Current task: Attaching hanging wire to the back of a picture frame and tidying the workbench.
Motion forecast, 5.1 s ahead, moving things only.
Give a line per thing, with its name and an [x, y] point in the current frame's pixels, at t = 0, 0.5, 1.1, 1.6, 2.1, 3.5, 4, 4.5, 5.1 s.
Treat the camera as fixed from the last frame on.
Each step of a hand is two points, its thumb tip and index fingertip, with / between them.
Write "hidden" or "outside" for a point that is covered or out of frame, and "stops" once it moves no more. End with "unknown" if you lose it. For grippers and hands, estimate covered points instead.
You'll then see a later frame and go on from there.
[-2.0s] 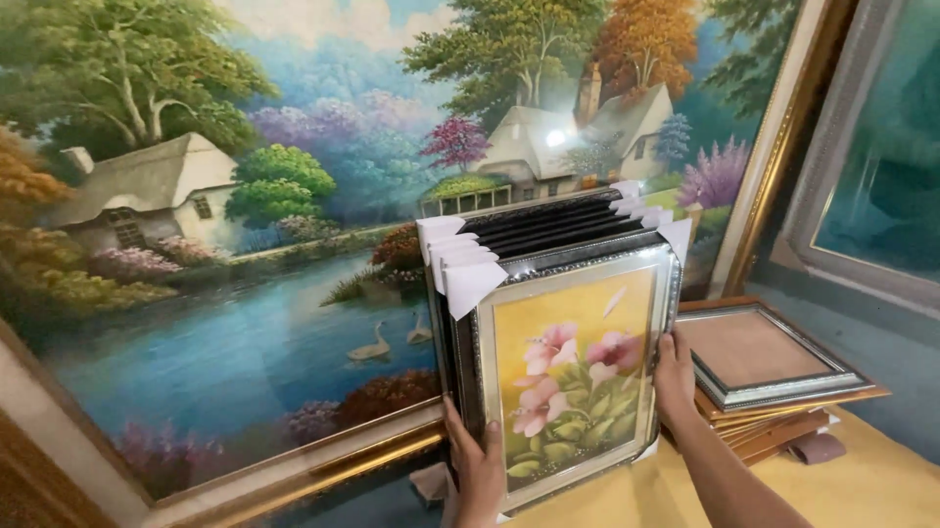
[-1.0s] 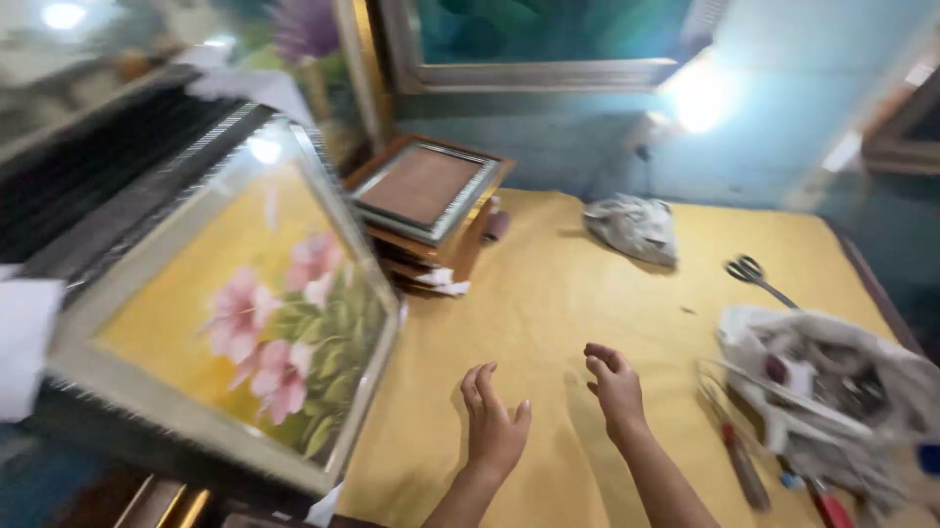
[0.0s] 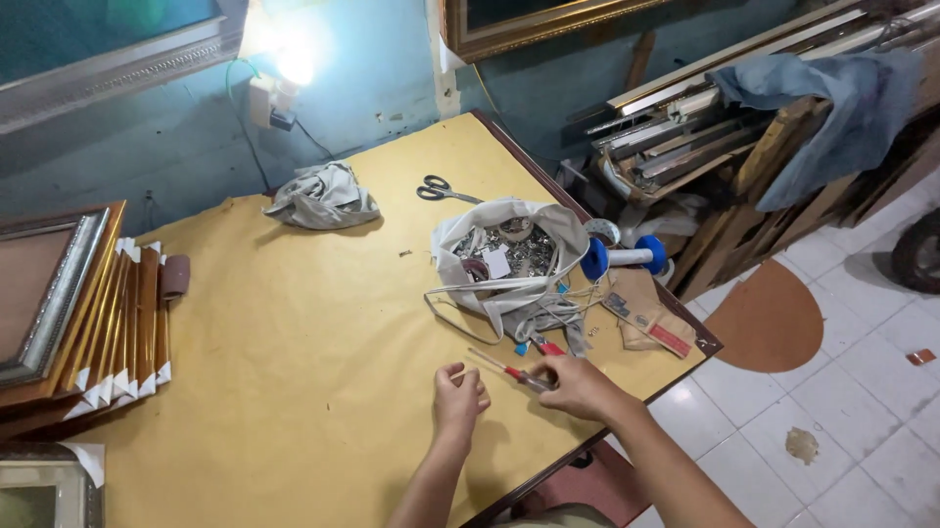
white cloth hardware bag: [510, 257] [515, 248] [515, 243] [514, 242] [521, 233] [508, 231] stops
screwdriver with red and dark handle: [520, 377] [563, 325] [532, 236] [527, 235] [527, 235] hidden hidden hidden hidden
red utility knife: [551, 349] [579, 341] [544, 262] [508, 242] [508, 242] hidden hidden hidden hidden
blue spool of white cord: [623, 257] [623, 257] [623, 257] [623, 257] [636, 199] [547, 184] stops
left hand: [473, 371]/[463, 367] [475, 271]/[447, 299] [465, 284]/[457, 266] [433, 275]/[424, 282] [452, 244]/[474, 253] [488, 254]/[490, 275] [481, 261]/[482, 283] [495, 261]/[494, 282] [483, 250]/[482, 271]
right hand: [540, 402]/[528, 378] [575, 361]/[585, 349] [536, 257]/[534, 262] [598, 219]/[587, 216] [616, 208]/[622, 194] [552, 192]/[547, 198] [561, 223]/[566, 218] [570, 230]/[561, 222] [545, 257]/[553, 254]

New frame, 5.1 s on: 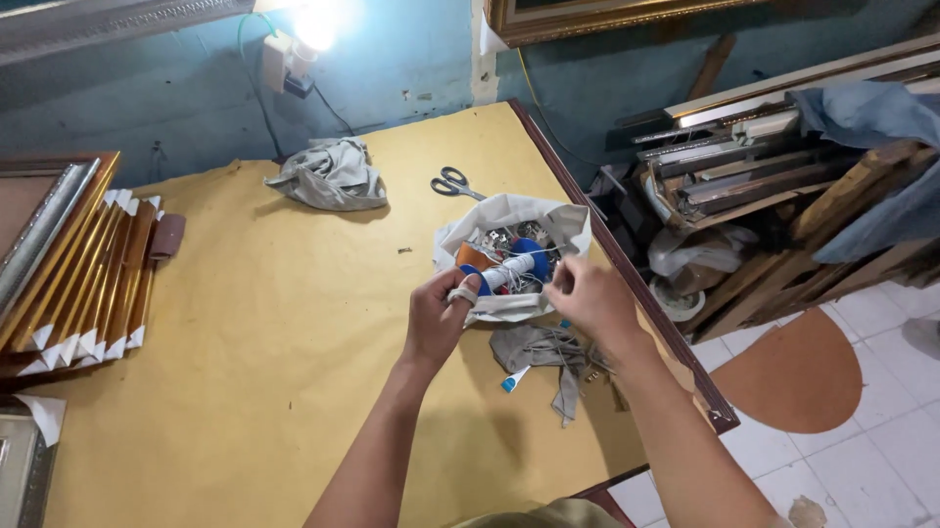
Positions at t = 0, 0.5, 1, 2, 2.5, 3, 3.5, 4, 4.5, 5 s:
white cloth hardware bag: [511, 258] [508, 254] [512, 255] [533, 223] [504, 226] [500, 232] stops
small grey rag: [540, 355] [564, 278] [509, 262] [506, 229] [505, 214] stops
slim white packet with blue ends: [517, 377] [517, 377] [517, 377] [517, 377] [517, 377] [517, 377] [534, 340] [578, 304] [552, 320] [563, 336]
left hand: [473, 278]/[468, 302] [485, 286]/[478, 308] [496, 273]/[486, 292] [592, 52]/[592, 58] [582, 243]/[572, 202] [353, 375]/[322, 345] [304, 414]/[286, 395] [301, 414]/[280, 398] [301, 416]/[279, 396] [259, 436]/[241, 396]
right hand: [548, 291]/[558, 289] [595, 276]/[589, 250] [564, 249]/[536, 234] [559, 161]/[553, 161] [569, 246]/[567, 244] [492, 350]/[483, 333] [544, 317]/[560, 322] [572, 311]/[591, 313] [546, 338]/[557, 312] [457, 370]/[448, 346]

